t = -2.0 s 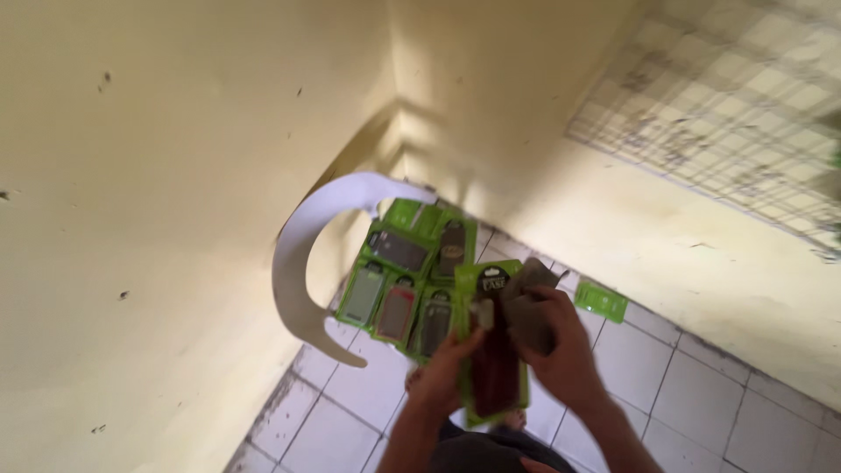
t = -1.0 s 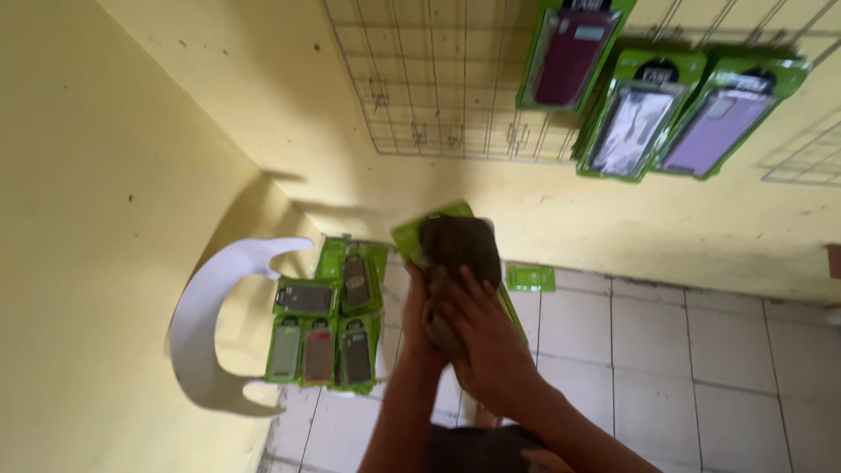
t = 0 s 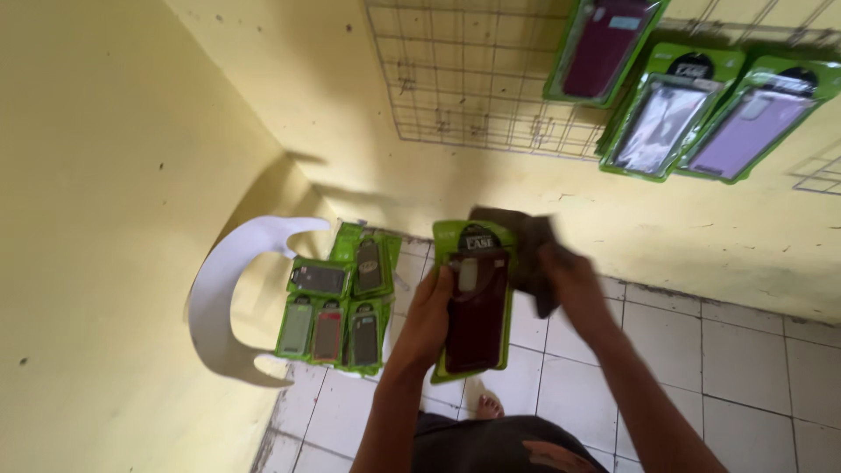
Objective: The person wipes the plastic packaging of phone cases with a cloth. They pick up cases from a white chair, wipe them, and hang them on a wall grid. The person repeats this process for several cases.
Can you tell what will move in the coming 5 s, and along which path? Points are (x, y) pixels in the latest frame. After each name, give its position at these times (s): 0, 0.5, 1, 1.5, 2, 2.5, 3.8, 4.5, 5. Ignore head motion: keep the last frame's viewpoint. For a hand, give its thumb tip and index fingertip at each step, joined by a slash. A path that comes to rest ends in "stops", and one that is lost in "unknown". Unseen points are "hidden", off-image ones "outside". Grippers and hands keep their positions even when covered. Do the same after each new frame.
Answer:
dark gray wiping cloth: (528, 254) (521, 263) (473, 323) (541, 320) (474, 330) (394, 356) (303, 338) stops
maroon phone case in green packaging: (474, 302) (479, 307) (455, 303) (458, 308) (329, 355) (296, 393) (451, 309) (549, 165) (575, 49)
left hand: (440, 267)/(461, 256) (451, 272)/(508, 266) (424, 268)/(461, 259) (424, 306)/(419, 285) (304, 363)/(308, 352) (270, 380)/(277, 372) (440, 290)/(445, 285) (543, 142)/(537, 83) (564, 23)/outside
right hand: (541, 251)/(529, 241) (495, 300)/(546, 224) (471, 379)/(449, 315) (504, 322)/(511, 314) (430, 316)/(435, 314) (345, 325)/(359, 315) (502, 291)/(487, 289) (587, 145)/(598, 124) (618, 3)/outside

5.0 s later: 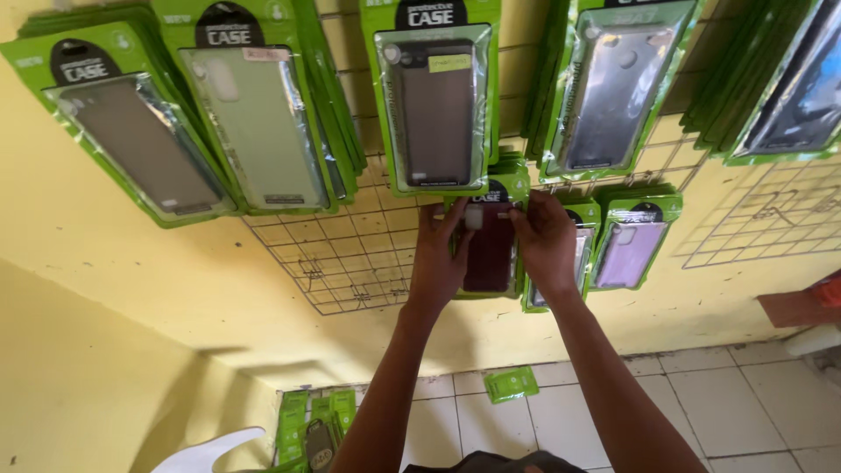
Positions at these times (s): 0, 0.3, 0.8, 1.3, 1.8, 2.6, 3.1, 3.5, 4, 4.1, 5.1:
maroon phone case in green packaging: (489, 242) (487, 227) (483, 236) (476, 215) (478, 219) hidden hidden hidden hidden hidden hidden
left hand: (469, 236)/(466, 193) (467, 217)/(459, 183) (467, 221)/(454, 184) (458, 218)/(449, 180) (431, 366)/(425, 338) outside outside outside outside outside (363, 455)/(345, 436)
right hand: (514, 213)/(518, 195) (508, 193)/(511, 182) (508, 202)/(517, 195) (493, 234)/(501, 202) (516, 372)/(523, 347) outside outside outside outside outside outside

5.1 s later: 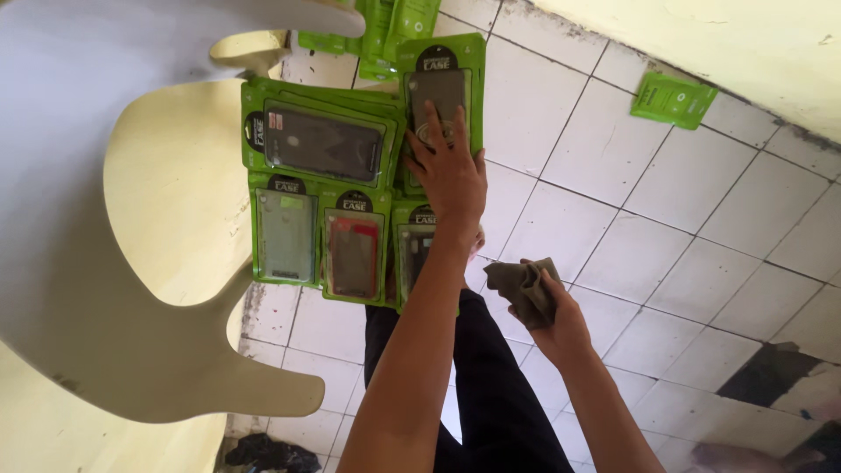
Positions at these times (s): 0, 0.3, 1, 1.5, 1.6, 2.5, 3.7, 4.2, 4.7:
dark gray wiping cloth: (526, 289) (533, 297) outside hidden hidden hidden hidden outside outside
black oval-logo phone case in green packaging: (440, 108) (449, 118) outside hidden hidden outside outside outside outside
left hand: (477, 153)/(456, 108) (461, 166)/(447, 121) outside/(511, 398) outside outside outside outside outside outside/(292, 425)
right hand: (546, 276)/(523, 264) (551, 277)/(527, 265) outside/(653, 417) unknown

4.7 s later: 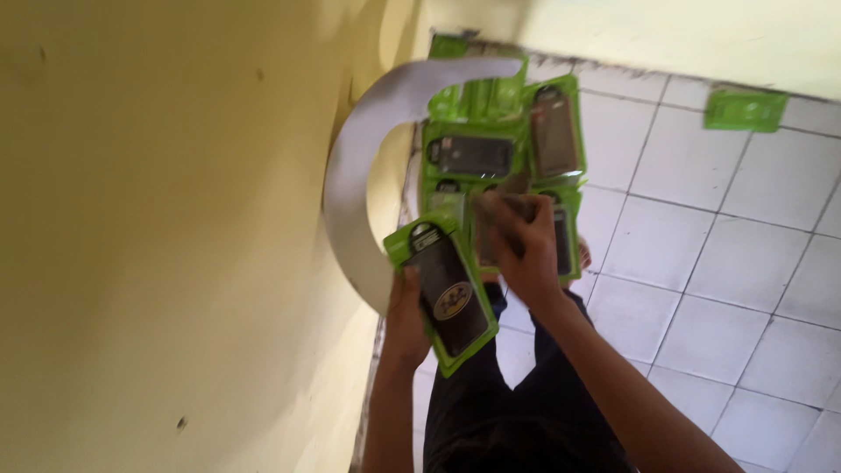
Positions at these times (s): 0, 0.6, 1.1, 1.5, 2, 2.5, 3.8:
dark gray wiping cloth: (505, 217) (482, 198) (431, 193) stops
black oval-logo phone case in green packaging: (443, 294) (439, 296) (460, 300) (622, 304) outside outside hidden
left hand: (408, 269)/(422, 253) (400, 278)/(411, 263) (421, 271)/(438, 263) (660, 299)/(650, 279) outside outside unknown
right hand: (492, 239)/(484, 207) (474, 210)/(474, 185) (506, 257)/(509, 231) (740, 305)/(727, 274) outside outside unknown

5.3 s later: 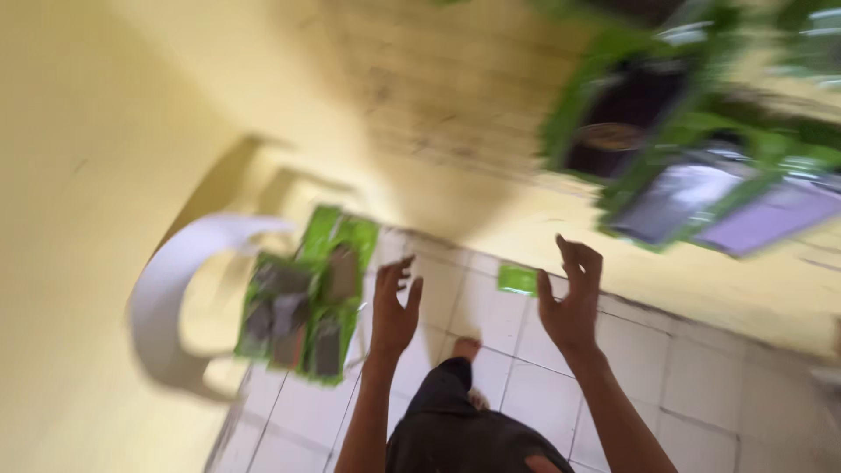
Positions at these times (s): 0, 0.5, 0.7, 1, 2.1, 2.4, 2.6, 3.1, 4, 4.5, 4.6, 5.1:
dark gray wiping cloth: (276, 319) (276, 319) (276, 319) (276, 319) (326, 294) (349, 291) (346, 294) (318, 288) outside outside outside outside
dark gray phone case in green packaging: (282, 279) (282, 279) (282, 279) (282, 279) (282, 279) (295, 292) (299, 292) (293, 296) (144, 470) outside outside outside
left hand: (418, 280)/(413, 258) (318, 445)/(315, 434) (311, 417)/(308, 411) (314, 379)/(304, 371) (295, 324)/(290, 328) (317, 295)/(291, 315) (321, 297)/(297, 315) (307, 300)/(299, 299) outside/(163, 441) outside outside outside/(324, 463)
right hand: (543, 275)/(558, 240) (402, 375)/(394, 352) (363, 364)/(353, 347) (334, 350)/(321, 335) (354, 288)/(358, 287) (379, 280)/(386, 279) (378, 285)/(383, 286) (357, 288)/(364, 279) outside outside outside outside

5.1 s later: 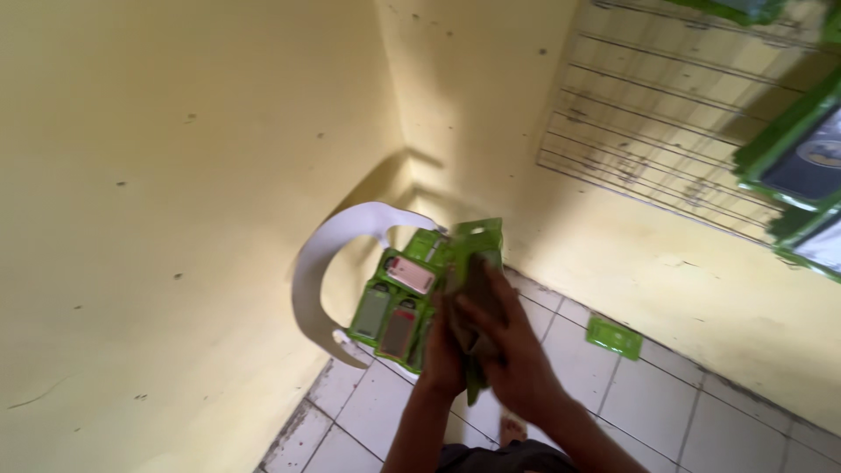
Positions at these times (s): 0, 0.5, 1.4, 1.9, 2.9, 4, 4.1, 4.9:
dark gray wiping cloth: (474, 305) (503, 247) (479, 316) (455, 306) (434, 254) (434, 254) (434, 254) hidden
dark gray phone case in green packaging: (477, 302) (504, 308) (411, 306) (416, 317) (485, 284) (767, 134) (788, 114) (789, 25)
left hand: (441, 299)/(478, 274) (471, 284)/(510, 270) (386, 307)/(380, 297) (404, 307)/(407, 310) (484, 271)/(482, 269) (754, 128)/(798, 69) (768, 112)/(815, 49) (771, 23)/outside
right hand: (492, 347)/(470, 304) (510, 281)/(495, 241) (465, 311)/(470, 305) (448, 316)/(460, 305) (530, 291)/(550, 276) (792, 144)/outside (808, 123)/outside (771, 43)/outside

